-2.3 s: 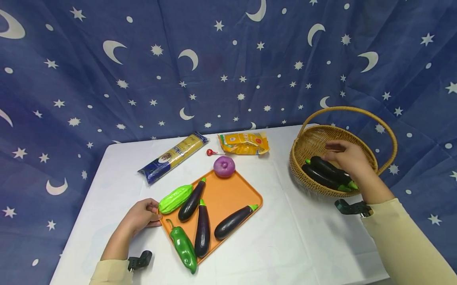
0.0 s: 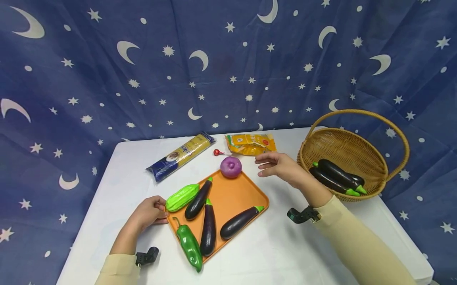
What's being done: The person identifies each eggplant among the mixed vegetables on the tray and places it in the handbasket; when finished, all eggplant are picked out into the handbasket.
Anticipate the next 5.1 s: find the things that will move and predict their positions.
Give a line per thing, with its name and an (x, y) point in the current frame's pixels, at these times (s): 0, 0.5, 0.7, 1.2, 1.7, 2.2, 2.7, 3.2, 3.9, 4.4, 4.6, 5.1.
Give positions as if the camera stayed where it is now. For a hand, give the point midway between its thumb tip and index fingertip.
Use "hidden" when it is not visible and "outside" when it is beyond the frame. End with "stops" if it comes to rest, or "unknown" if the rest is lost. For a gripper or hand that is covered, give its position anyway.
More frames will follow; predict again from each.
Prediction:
dark purple eggplant: (240, 222) (240, 222) (240, 222) (240, 222) (240, 222) (240, 222) (236, 222) (235, 222) (233, 200) (237, 190) (239, 186) (248, 180)
right hand: (256, 167) (246, 178) (243, 182) (235, 195) (230, 211) (230, 220) (232, 225) (233, 226) (228, 200) (231, 188) (233, 184) (242, 175)

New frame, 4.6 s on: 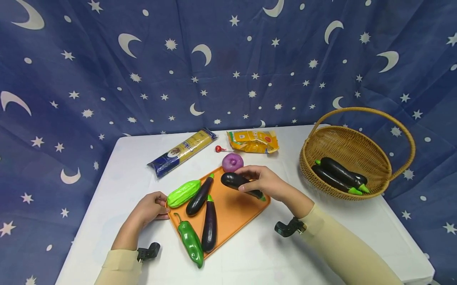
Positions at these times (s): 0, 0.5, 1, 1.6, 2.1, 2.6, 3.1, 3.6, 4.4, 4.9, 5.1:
dark purple eggplant: (241, 184) (250, 177) (259, 169) (274, 161) (293, 153) (307, 153) (323, 150) (333, 155) (341, 165) (340, 168) (339, 169)
right hand: (235, 181) (244, 172) (255, 163) (269, 153) (288, 146) (303, 144) (319, 141) (328, 145) (336, 156) (334, 160) (333, 162)

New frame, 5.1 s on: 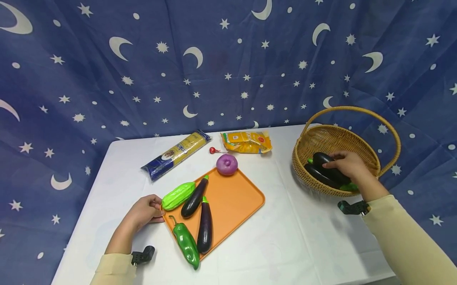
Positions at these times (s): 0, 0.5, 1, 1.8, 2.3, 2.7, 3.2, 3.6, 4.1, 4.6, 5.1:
right hand: (325, 160) (322, 161) (321, 153) (303, 151) (283, 156) (266, 162) (247, 176) (229, 192) (214, 206) (207, 221) (207, 224)

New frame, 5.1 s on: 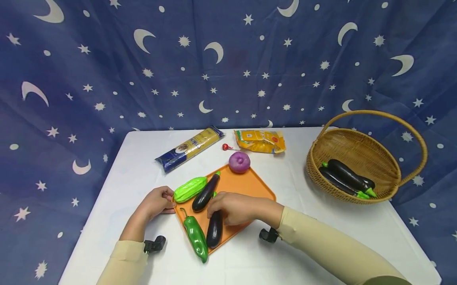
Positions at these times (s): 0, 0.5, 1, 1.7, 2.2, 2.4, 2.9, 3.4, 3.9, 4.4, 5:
dark purple eggplant: (216, 222) (216, 224) (217, 224) (217, 208) (220, 196) (222, 194) (229, 183) (239, 177) (246, 171) (261, 163) (281, 156)
right hand: (217, 220) (217, 218) (217, 222) (214, 213) (218, 199) (220, 197) (228, 184) (237, 176) (245, 170) (260, 162) (281, 153)

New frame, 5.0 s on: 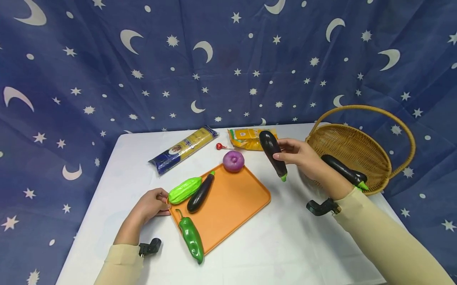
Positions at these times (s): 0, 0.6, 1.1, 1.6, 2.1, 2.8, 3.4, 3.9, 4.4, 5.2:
dark purple eggplant: (273, 154) (291, 149) (310, 146) (329, 145) (337, 151) (338, 165) (335, 169) stops
right hand: (273, 150) (291, 144) (310, 140) (330, 138) (336, 144) (333, 161) (332, 165) (328, 144) (307, 136) (260, 153)

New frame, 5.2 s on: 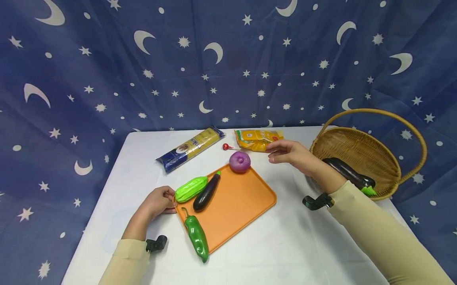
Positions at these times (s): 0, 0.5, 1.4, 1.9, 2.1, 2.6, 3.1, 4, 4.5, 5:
dark purple eggplant: (207, 192) (207, 192) (207, 192) (207, 194) (208, 195) (210, 198) (210, 193) (215, 183) (217, 180) (221, 175)
right hand: (267, 154) (243, 169) (212, 188) (206, 194) (206, 195) (208, 199) (208, 196) (211, 185) (214, 182) (217, 178)

